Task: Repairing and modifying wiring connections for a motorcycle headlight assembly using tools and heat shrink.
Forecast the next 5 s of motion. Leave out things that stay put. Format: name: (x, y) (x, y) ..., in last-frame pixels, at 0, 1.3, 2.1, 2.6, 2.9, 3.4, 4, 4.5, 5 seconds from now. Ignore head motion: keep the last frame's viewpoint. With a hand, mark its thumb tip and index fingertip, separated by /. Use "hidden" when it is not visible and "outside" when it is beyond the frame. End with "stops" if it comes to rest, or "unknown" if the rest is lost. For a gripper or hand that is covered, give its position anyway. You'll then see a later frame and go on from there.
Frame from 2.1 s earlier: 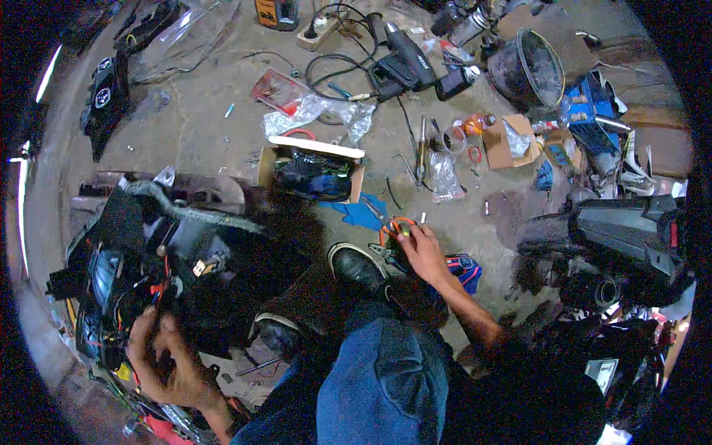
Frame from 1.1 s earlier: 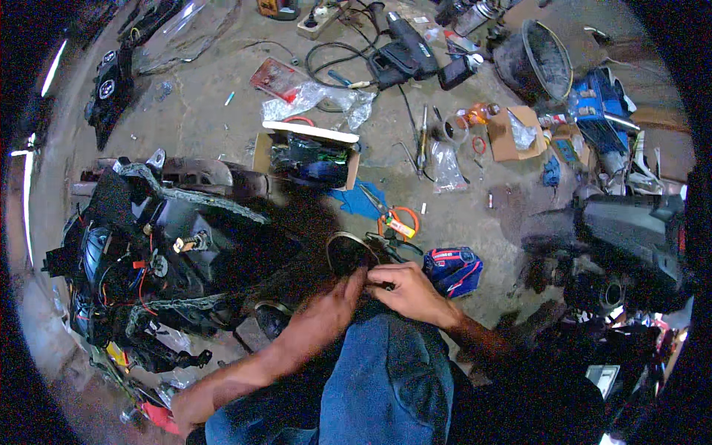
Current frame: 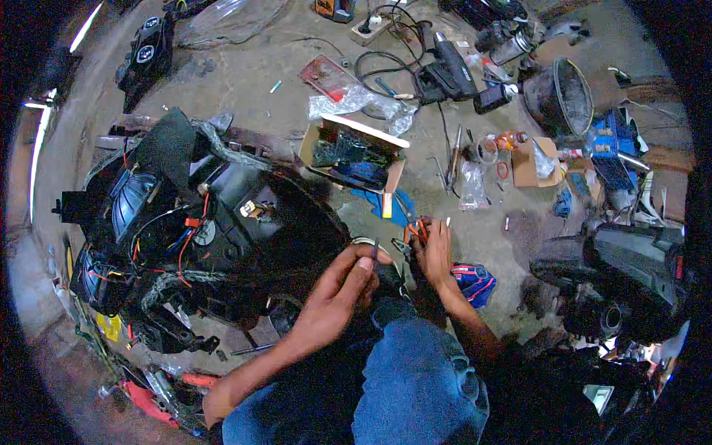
orange-handled scissors: (413, 226) (424, 275) (418, 277) (418, 281) (422, 273) (449, 251) hidden hidden (433, 259)
black heat shrink tube: (375, 250) (370, 247) (383, 249) hidden hidden hidden hidden (256, 318) hidden
left hand: (369, 261)/(384, 263) (364, 263)/(360, 253) (374, 266)/(369, 252) (395, 262)/(377, 223) (393, 248)/(386, 226) (429, 260)/(425, 249) (317, 338)/(329, 322) (259, 325)/(226, 299) (82, 348)/(77, 338)
right hand: (417, 233)/(426, 220) (408, 311)/(425, 258) (392, 308)/(418, 261) (403, 281)/(419, 253) (406, 273)/(424, 250) (444, 254)/(451, 247) (366, 275)/(355, 256) (279, 328)/(254, 312) (311, 212)/(302, 195)

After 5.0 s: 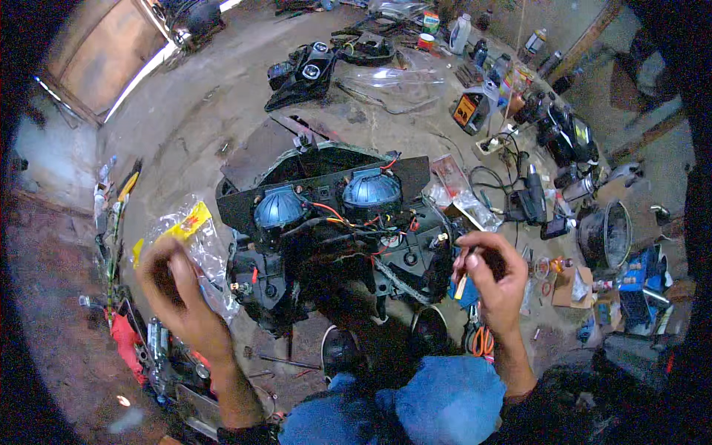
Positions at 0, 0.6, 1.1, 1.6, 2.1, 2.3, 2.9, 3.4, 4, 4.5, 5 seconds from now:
left hand: (183, 253)/(177, 241) (236, 214)/(235, 208) (219, 222)/(213, 216) (210, 224)/(204, 218) (220, 225)/(216, 219) (224, 232)/(221, 223) (228, 235)/(225, 224) (232, 247)/(232, 236) (231, 246)/(229, 237) (229, 245)/(223, 239) (229, 248)/(224, 241)
right hand: (468, 253)/(464, 243) (402, 174)/(404, 177) (420, 173)/(420, 171) (411, 164)/(417, 154) (411, 164)/(417, 154) (413, 169)/(421, 158) (409, 168)/(417, 156) (410, 180)/(418, 161) (408, 175)/(417, 158) (407, 157)/(417, 145) (411, 151)/(421, 141)

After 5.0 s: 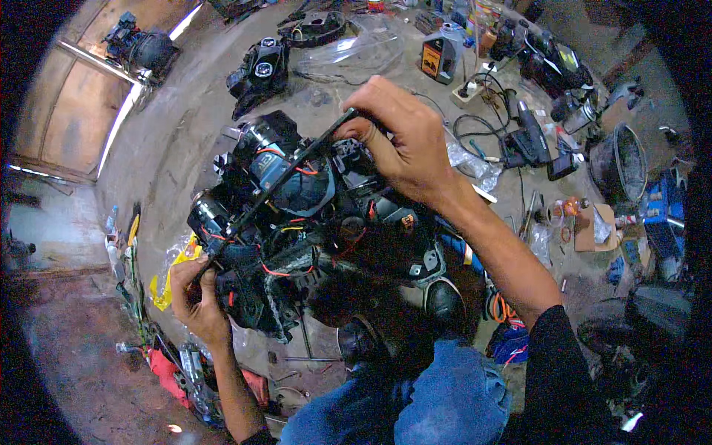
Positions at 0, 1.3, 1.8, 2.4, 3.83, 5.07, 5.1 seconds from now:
black plate with twin projector lamps: (265, 191) (279, 203) stops
left hand: (210, 270)/(203, 265) (218, 289)/(192, 273) (325, 252)/(319, 228) (344, 241)/(337, 225) (359, 240)/(351, 219) (386, 266)/(394, 235) (385, 266)/(393, 235)
right hand: (340, 127)/(350, 111) (429, 214)/(429, 199) (382, 251)/(378, 231) (369, 239)/(378, 218) (411, 229)/(416, 215) (447, 248)/(435, 242) (446, 248)/(435, 242)

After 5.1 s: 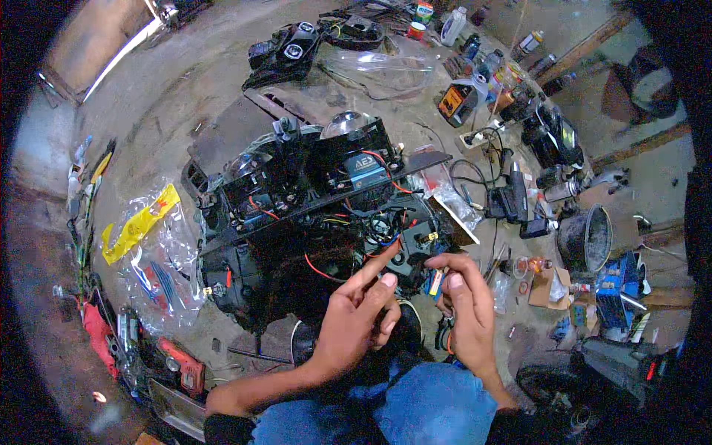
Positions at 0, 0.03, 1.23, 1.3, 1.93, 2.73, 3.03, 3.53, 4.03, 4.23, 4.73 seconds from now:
black heat shrink tube: hidden hidden hidden hidden (427, 281) (422, 253) (421, 248) (421, 246) (415, 241) (407, 244) (411, 247)
left hand: (392, 276)/(397, 249) (392, 276)/(396, 249) (391, 303)/(381, 253) (394, 306)/(383, 255) (407, 309)/(391, 254) (418, 312)/(397, 249) (418, 313)/(397, 250) (419, 311)/(400, 250) (420, 311)/(398, 247) (413, 307)/(394, 249) (398, 302)/(399, 269)
right hand: (450, 271)/(435, 264) (448, 271)/(436, 264) (453, 279)/(444, 275) (448, 285)/(440, 279) (444, 272)/(443, 259) (425, 270)/(434, 258) (428, 267)/(438, 255) (428, 262)/(436, 250) (419, 255)/(427, 243) stops

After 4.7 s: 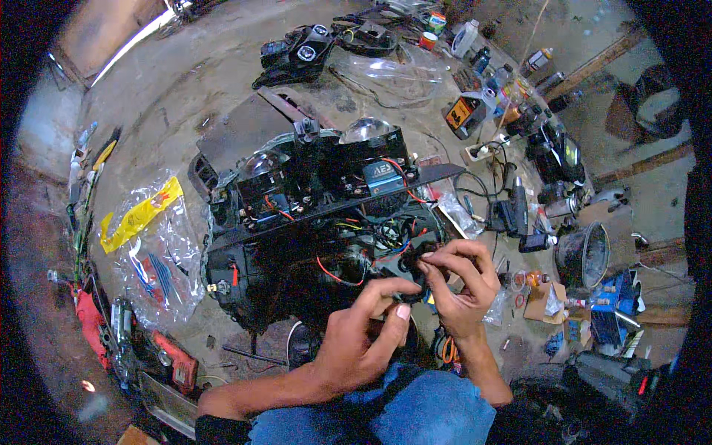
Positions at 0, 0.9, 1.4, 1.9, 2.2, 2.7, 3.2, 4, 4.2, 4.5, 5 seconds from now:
black heat shrink tube: (418, 257) (394, 242) (391, 241) hidden hidden hidden hidden hidden hidden hidden hidden
left hand: (404, 311)/(406, 278) (383, 247)/(374, 242) (382, 252)/(383, 235) (382, 254)/(384, 238) (382, 256)/(380, 244) (386, 253)/(391, 240) (390, 251)/(382, 244) (388, 252)/(393, 235) (390, 248)/(395, 234) (388, 249)/(395, 236) (390, 247)/(387, 238)
right hand: (421, 266)/(430, 256) (405, 249)/(412, 238) (401, 249)/(410, 237) (401, 250)/(409, 234) (400, 253)/(409, 235) (407, 250)/(413, 234) (405, 251)/(411, 234) (406, 248)/(413, 235) (408, 245)/(415, 231) (410, 246)/(417, 231) (415, 247)/(422, 228)

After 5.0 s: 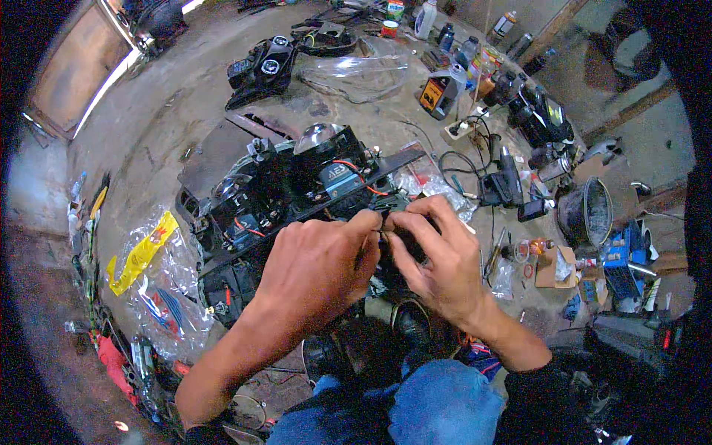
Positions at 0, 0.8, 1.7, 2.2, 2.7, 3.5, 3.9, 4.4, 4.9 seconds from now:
left hand: (369, 242)/(364, 233) (370, 235)/(367, 232) (367, 239)/(365, 234) (369, 233)/(365, 227) (364, 236)/(362, 233) (345, 231)/(349, 231) (343, 240)/(341, 239) (359, 249)/(352, 239) (363, 250)/(357, 238)
right hand: (394, 238)/(396, 217) (390, 241)/(396, 226) (383, 250)/(391, 244) (363, 291)/(375, 249) (351, 302)/(371, 245) (339, 308)/(361, 246) (388, 307)/(397, 258) (434, 336)/(454, 320) (451, 326)/(466, 320)

